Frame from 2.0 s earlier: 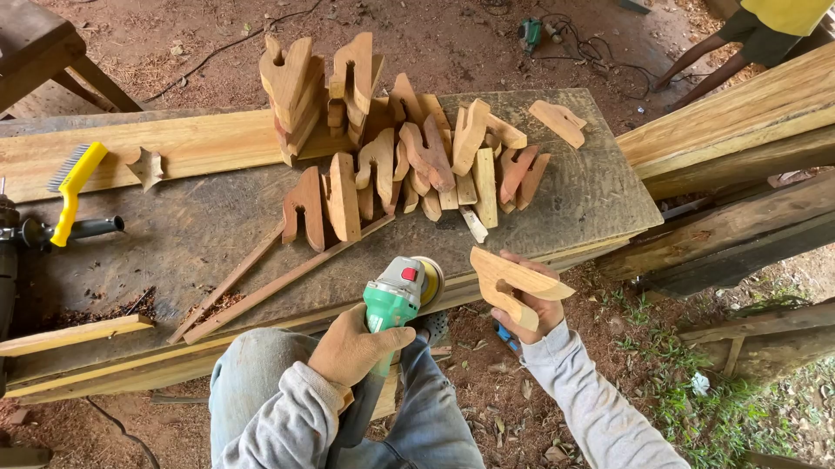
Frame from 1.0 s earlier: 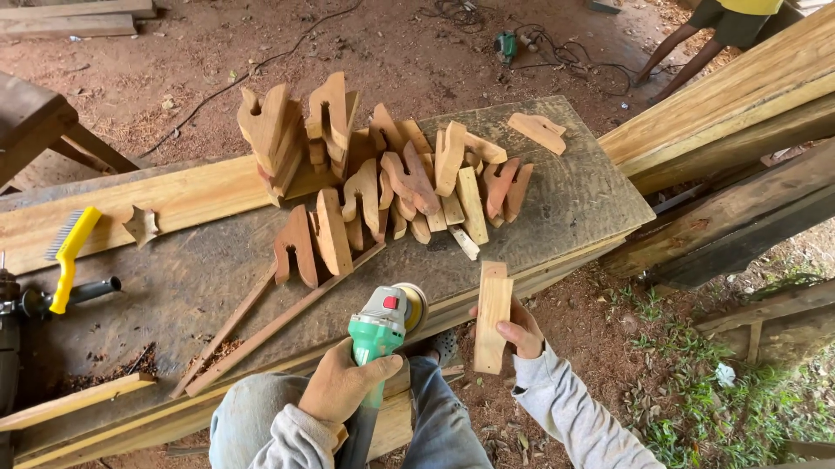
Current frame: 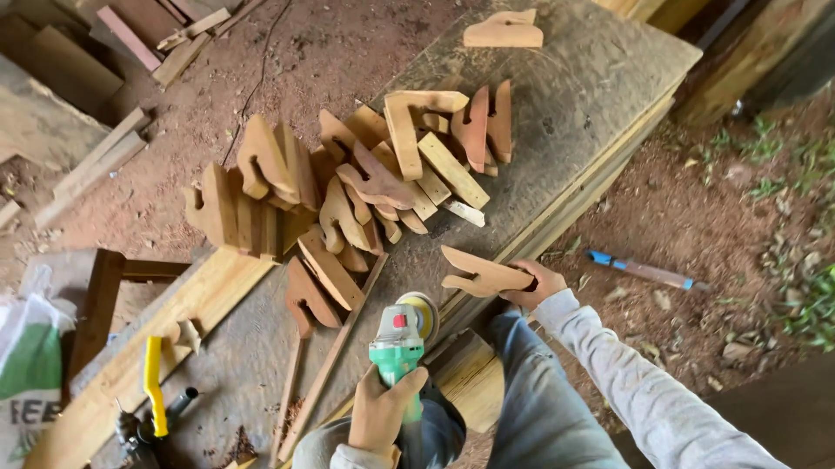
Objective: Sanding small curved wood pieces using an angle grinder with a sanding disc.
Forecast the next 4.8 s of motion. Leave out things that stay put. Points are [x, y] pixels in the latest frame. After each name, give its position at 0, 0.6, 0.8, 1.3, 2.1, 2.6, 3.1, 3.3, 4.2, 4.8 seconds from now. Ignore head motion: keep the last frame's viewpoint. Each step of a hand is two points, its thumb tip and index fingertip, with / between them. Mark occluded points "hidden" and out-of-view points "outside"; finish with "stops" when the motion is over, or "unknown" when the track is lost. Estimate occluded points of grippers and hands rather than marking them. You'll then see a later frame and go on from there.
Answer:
green angle grinder with sanding disc: [397, 356] [486, 300] [493, 306] [484, 300] [438, 287] [416, 288] [427, 299] [437, 302] [483, 306] [453, 308]
light tan curved slotted wood piece: [487, 276] [457, 273] [460, 276] [455, 273] [473, 282] [469, 284] [472, 282] [473, 282] [455, 275] [483, 280]
left hand: [418, 372]/[414, 368] [507, 323]/[476, 318] [514, 330]/[484, 322] [507, 322]/[476, 314] [461, 304]/[432, 305] [439, 303]/[416, 303] [450, 315]/[427, 317] [460, 319]/[437, 318] [503, 325]/[475, 321] [474, 326]/[444, 325]
right hand: [507, 297]/[510, 267] [498, 294]/[498, 272] stops

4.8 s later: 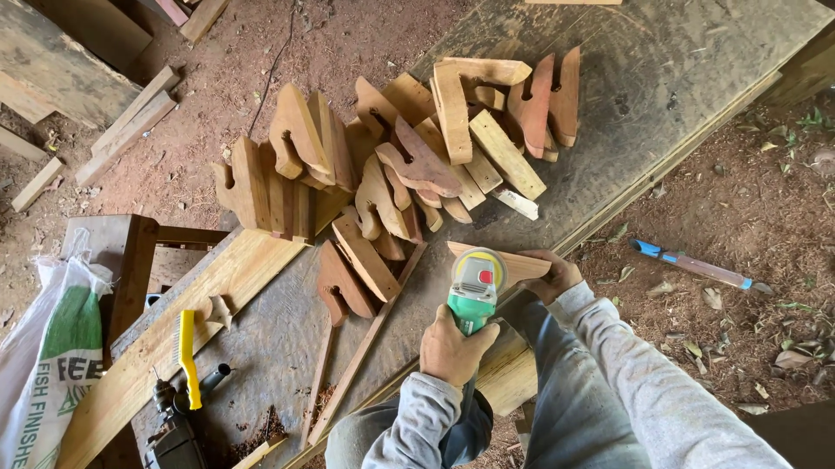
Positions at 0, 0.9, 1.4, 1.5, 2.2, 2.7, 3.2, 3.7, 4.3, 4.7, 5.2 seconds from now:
green angle grinder with sanding disc: [471, 307] [433, 307] [414, 313] [418, 314] [472, 311] [507, 313] [410, 295] [432, 301] [450, 300] [469, 299] [498, 300]
light tan curved slotted wood piece: [509, 266] [501, 266] [500, 268] [500, 267] [513, 267] [488, 264] [501, 268] [505, 254] [501, 268] [510, 266] [475, 264]
left hand: [493, 328]/[462, 324] [456, 324]/[433, 326] [440, 329]/[416, 331] [442, 329]/[422, 331] [493, 334]/[464, 330] [525, 342]/[492, 323] [439, 310]/[424, 312] [457, 318]/[434, 319] [473, 316]/[449, 319] [495, 318]/[469, 318] [520, 323]/[489, 314]
right hand: [525, 289]/[522, 257] [524, 291]/[521, 257] [523, 292]/[522, 257] [523, 292]/[521, 258] [528, 289]/[522, 258] [546, 260]/[534, 252] [531, 288]/[533, 254] [519, 286]/[522, 248] stops

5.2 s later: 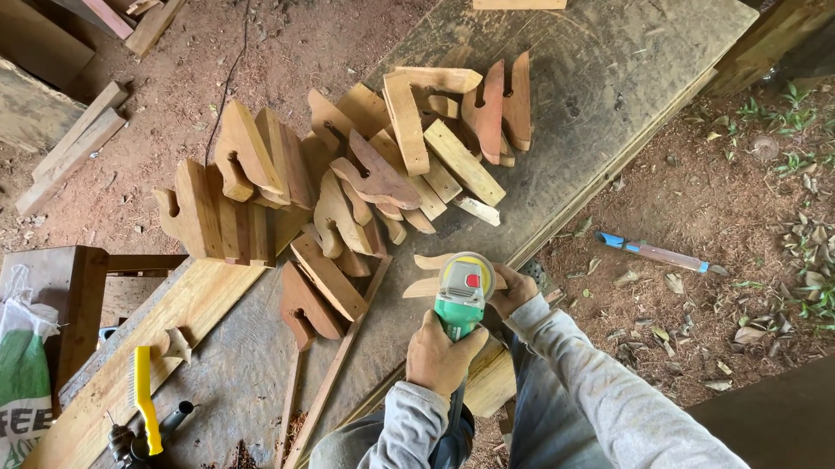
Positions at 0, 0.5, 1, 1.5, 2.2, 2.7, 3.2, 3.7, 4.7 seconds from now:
green angle grinder with sanding disc: [458, 313] [469, 316] [434, 316] [399, 320] [420, 310] [440, 314] [465, 321] [444, 316] [394, 326]
light tan curved slotted wood piece: [437, 276] [443, 277] [472, 278] [458, 279] [468, 279] [427, 280] [440, 280] [481, 279] [457, 278]
left hand: [481, 334]/[451, 327] [490, 338]/[458, 329] [457, 336]/[426, 333] [424, 336]/[400, 343] [442, 330]/[412, 319] [466, 335]/[433, 329] [484, 345]/[449, 337] [466, 338]/[435, 337] [419, 341]/[391, 343]

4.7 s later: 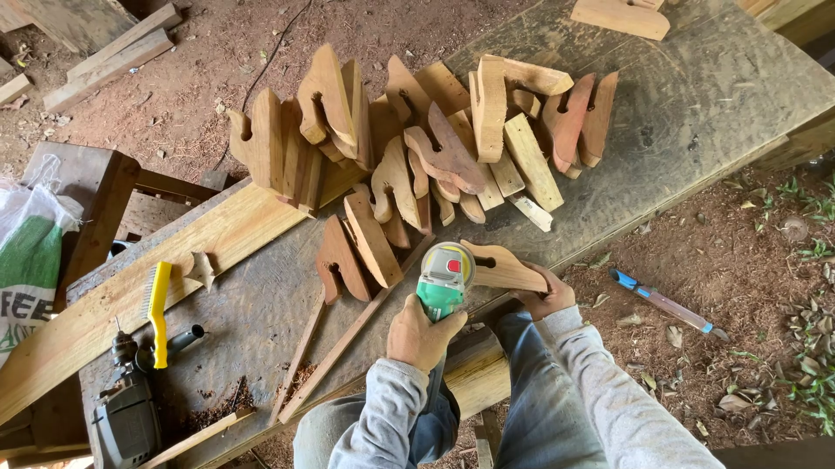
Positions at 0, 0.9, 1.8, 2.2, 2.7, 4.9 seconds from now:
green angle grinder with sanding disc: [440, 298] [415, 301] [530, 305] [509, 291] [478, 278] hidden
light tan curved slotted wood piece: [500, 268] [514, 277] [495, 270] [540, 280] [529, 272] outside
left hand: [464, 317]/[429, 314] [444, 317]/[412, 319] [547, 333]/[512, 312] [530, 315]/[494, 297] [513, 301]/[471, 296] unknown
right hand: [508, 287]/[522, 262] [531, 299]/[529, 295] [543, 299]/[539, 287] [536, 305]/[545, 271] [534, 289]/[547, 262] outside

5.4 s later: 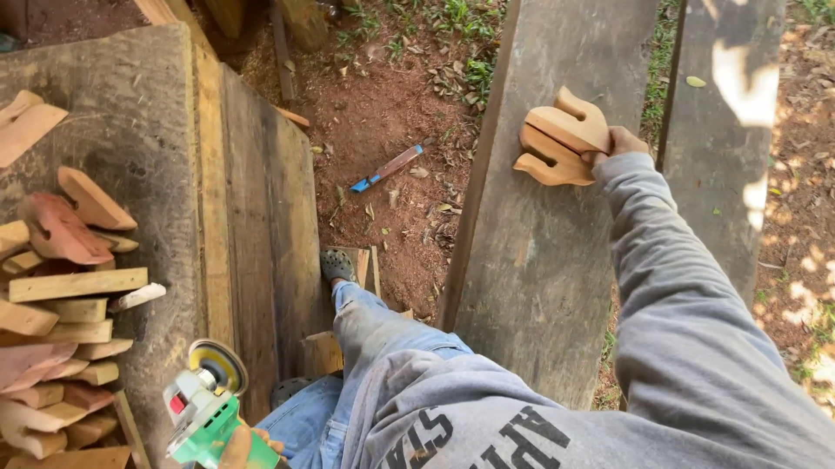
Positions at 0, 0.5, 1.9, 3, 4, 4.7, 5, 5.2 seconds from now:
green angle grinder with sanding disc: [209, 433] outside hidden outside outside [190, 458] outside outside
dark reddish curved slotted wood piece: [29, 365] [29, 365] hidden [98, 372] [253, 368] [257, 365] [248, 381] [251, 382]
left hand: [247, 433]/[233, 423] outside unknown
right hand: [587, 156]/[600, 136] [472, 243]/[466, 230] [406, 414]/[407, 405] [109, 406]/[101, 378] [255, 394]/[232, 376] [255, 394]/[243, 377] [247, 400]/[230, 378] [251, 398]/[235, 373]

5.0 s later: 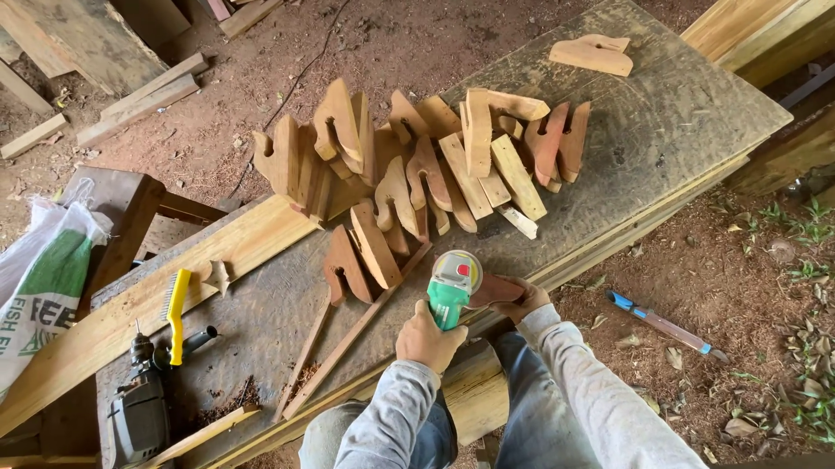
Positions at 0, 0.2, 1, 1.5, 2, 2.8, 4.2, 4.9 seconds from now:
green angle grinder with sanding disc: [446, 300] [444, 300] [468, 307] [431, 286] [500, 316] [442, 300] [435, 296] [452, 296]
dark reddish curved slotted wood piece: [491, 290] [490, 293] [514, 294] [498, 292] [479, 274] [501, 278] [505, 279] [523, 269]
left hand: [463, 332]/[435, 318] [462, 329]/[431, 318] [476, 338]/[448, 319] [453, 311]/[423, 305] [505, 347]/[479, 328] [458, 329]/[430, 320] [457, 324]/[427, 313] [474, 325]/[449, 316]
right hand: [490, 306]/[497, 279] [492, 308]/[500, 280] [513, 315]/[518, 285] [517, 316]/[520, 288] [524, 290]/[520, 277] [514, 306]/[519, 276] [521, 307]/[525, 277] [527, 302]/[542, 264]

